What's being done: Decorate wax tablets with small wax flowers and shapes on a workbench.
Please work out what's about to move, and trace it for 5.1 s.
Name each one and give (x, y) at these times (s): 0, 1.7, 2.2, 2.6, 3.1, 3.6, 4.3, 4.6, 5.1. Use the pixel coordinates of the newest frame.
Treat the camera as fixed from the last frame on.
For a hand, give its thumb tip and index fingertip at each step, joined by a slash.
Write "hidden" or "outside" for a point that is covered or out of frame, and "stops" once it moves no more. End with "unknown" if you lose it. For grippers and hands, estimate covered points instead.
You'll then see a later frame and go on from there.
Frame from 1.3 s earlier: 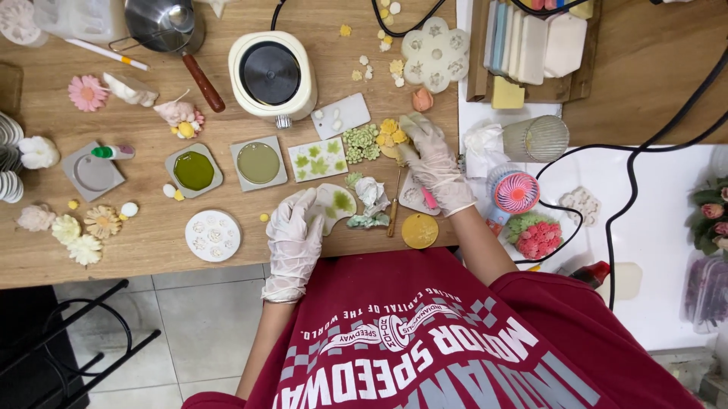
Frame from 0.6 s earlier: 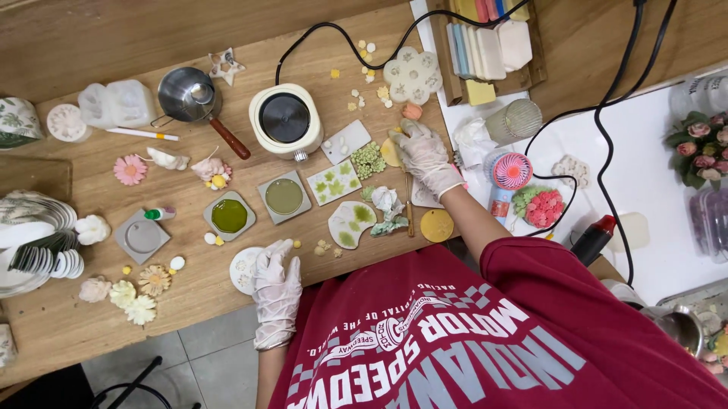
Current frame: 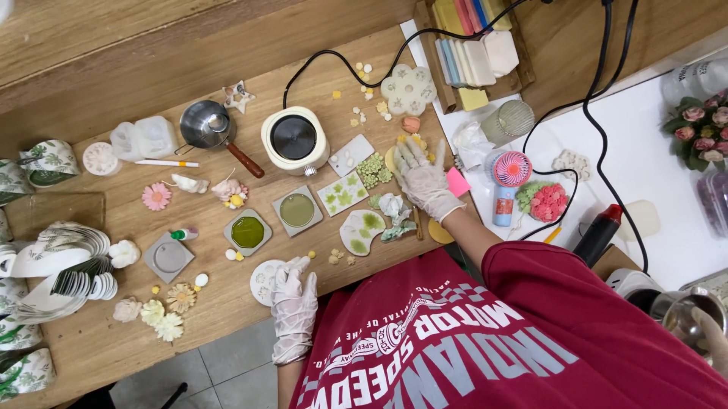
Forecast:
round beige wax tablet: (394, 159) (407, 146) stops
pink sticky note pad: (457, 182) (457, 182) (457, 182) (457, 182) (457, 182) (457, 182) (457, 171) stops
left hand: (314, 276)/(308, 260) (327, 265)/(311, 232) (347, 251)/(342, 221) (338, 250)/(331, 220) (326, 265)/(314, 237) (319, 266)/(310, 242) (317, 271)/(310, 253) stops
right hand: (398, 174)/(397, 150) (486, 286)/(466, 298) unknown

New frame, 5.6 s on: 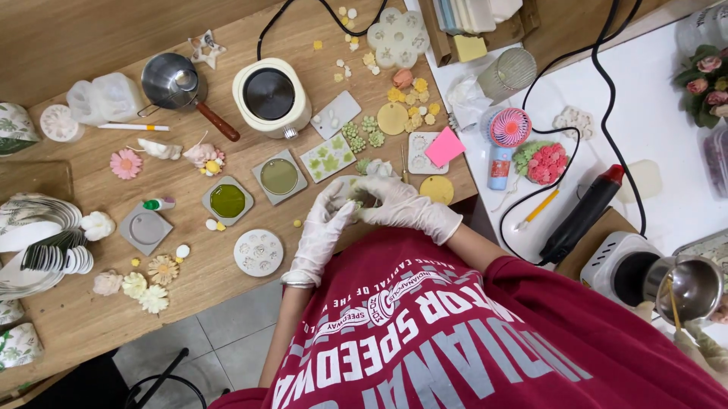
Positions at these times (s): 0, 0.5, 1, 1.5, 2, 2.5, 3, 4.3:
green wax succulent cluster: (358, 201) (316, 215) (306, 228) (356, 149) (386, 121) (383, 116) hidden (379, 121)
green wax succulent cluster: (370, 124) (370, 124) (368, 121) (403, 112) (403, 119) (396, 115) stops
left hand: (348, 208)/(338, 185) (326, 215)/(323, 204) (323, 230)/(307, 210) (369, 160)/(356, 137) (389, 142)/(374, 109) (386, 134)/(376, 100) (386, 132)/(387, 100) (368, 138)/(368, 108)
right hand: (354, 211)/(355, 196) (399, 158)/(404, 152) (362, 130)/(372, 107) (393, 120)/(399, 110) (396, 131)/(395, 111) (423, 115)/(428, 104) (388, 122)/(391, 115) (403, 137)/(406, 118)

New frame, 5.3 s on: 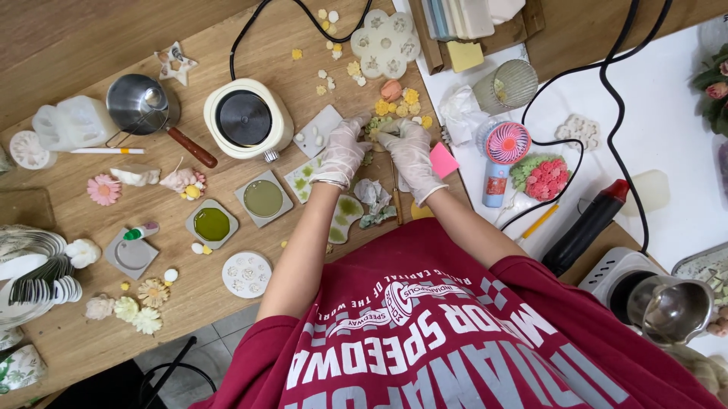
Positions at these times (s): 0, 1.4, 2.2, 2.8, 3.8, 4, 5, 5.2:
golden yellow wax flower: (381, 108) (381, 108) (381, 108) (381, 108) hidden hidden (377, 128) (378, 128)
left hand: (367, 146)/(370, 115) (373, 148)/(372, 132) (364, 141)/(350, 131) (368, 140)/(360, 117) (389, 112)/(371, 92) (390, 111)/(371, 91) (380, 142)/(378, 121) (379, 142)/(376, 118)
right hand: (377, 136)/(380, 132) (397, 124)/(403, 107) (400, 127)/(409, 112) (390, 142)/(396, 133) (390, 142)/(391, 136) (391, 143)/(392, 137) (404, 142)/(404, 132) (403, 142)/(404, 133)

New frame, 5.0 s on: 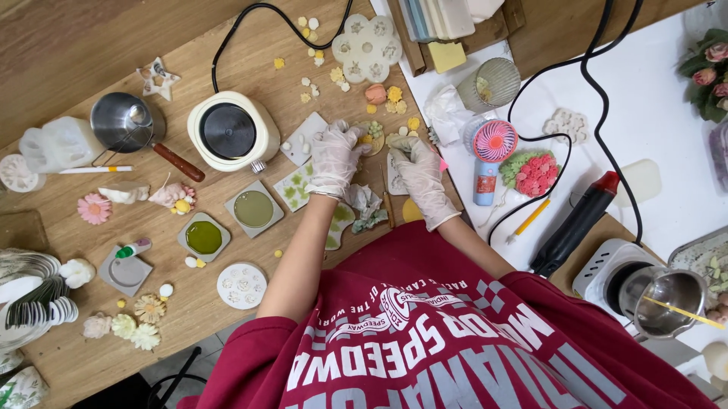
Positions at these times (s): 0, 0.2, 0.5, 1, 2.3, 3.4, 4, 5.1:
round beige wax tablet: (372, 141) (372, 141) (372, 141) (372, 141) (372, 141) (372, 141) hidden (350, 151)
golden yellow wax flower: (366, 139) (367, 138) (343, 138) stops
yellow wax flower: hidden hidden hidden hidden (364, 153) (328, 165) stops
crumpled white tissue: (446, 114) (446, 114) (446, 114) (451, 112) (410, 125) stops
left hand: (369, 153)/(365, 133) (367, 153)/(364, 130) (357, 158)/(349, 135) (356, 166)/(348, 147) (360, 167)/(348, 150) (329, 206)/(323, 200) (277, 294)/(272, 287) (267, 325)/(264, 317)
right hand: (392, 152)/(392, 142) (391, 152)/(392, 143) (402, 131)/(406, 122) (390, 116)/(403, 88) (369, 153)/(373, 157) (397, 150)/(395, 144) (352, 175)/(315, 136) (343, 148)/(319, 128)

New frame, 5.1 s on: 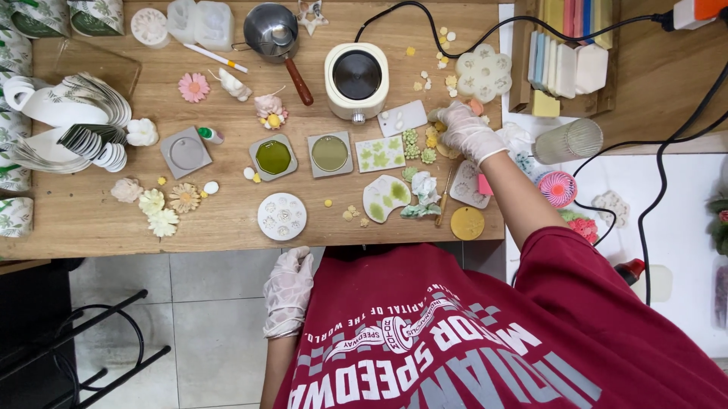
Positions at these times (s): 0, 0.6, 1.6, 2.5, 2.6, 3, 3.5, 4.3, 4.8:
round beige wax tablet: (449, 144) (468, 149) stops
green wax succulent cluster: hidden (456, 116) (455, 114) (470, 121) stops
pink sticky note pad: (485, 184) hidden (506, 186) (514, 191) stops
left hand: (310, 257)/(306, 251) (311, 254)/(306, 248) (313, 249)/(307, 244) (338, 253)/(325, 252) (341, 252)/(328, 251) (345, 250)/(334, 247) (377, 214)/(368, 217) (364, 330)/(350, 323) (337, 278)/(332, 276)
right hand: (442, 141)/(429, 116) (452, 148)/(458, 105) (449, 133)/(449, 127) (443, 166)/(437, 151) (445, 167)/(438, 151) (483, 157)/(484, 146) (501, 159)/(501, 151) (373, 204)/(360, 175) (399, 213)/(391, 205)

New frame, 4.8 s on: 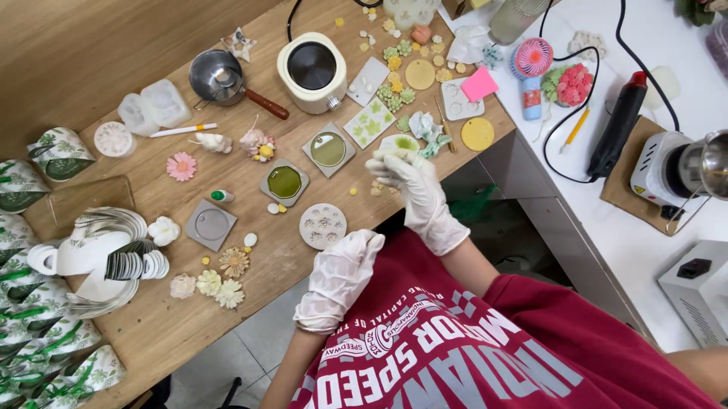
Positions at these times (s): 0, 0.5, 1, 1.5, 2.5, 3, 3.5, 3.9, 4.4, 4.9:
golden yellow wax flower: (395, 64) (395, 64) (404, 64) (413, 64) (414, 56) stops
yellow wax flower: (396, 86) (396, 86) (396, 86) (396, 86) hidden hidden hidden (414, 78) (418, 69) (418, 69)
left hand: (380, 242)/(375, 245) (384, 207)/(379, 213) (403, 201)/(398, 208) (409, 165)/(402, 171) (385, 87)/(379, 86) (396, 90)/(386, 78) (392, 91)/(387, 81) (417, 89)/(404, 75) (420, 89)/(399, 70) (409, 97)/(392, 84)
right hand: (393, 158)/(382, 157) (420, 70)/(427, 60) (405, 57)/(408, 61) (415, 64)/(418, 69) (433, 87)/(439, 70) (424, 74)/(426, 58) (429, 72)/(429, 56) (446, 71)/(445, 57) (447, 73)/(446, 63) (426, 89)/(423, 80)

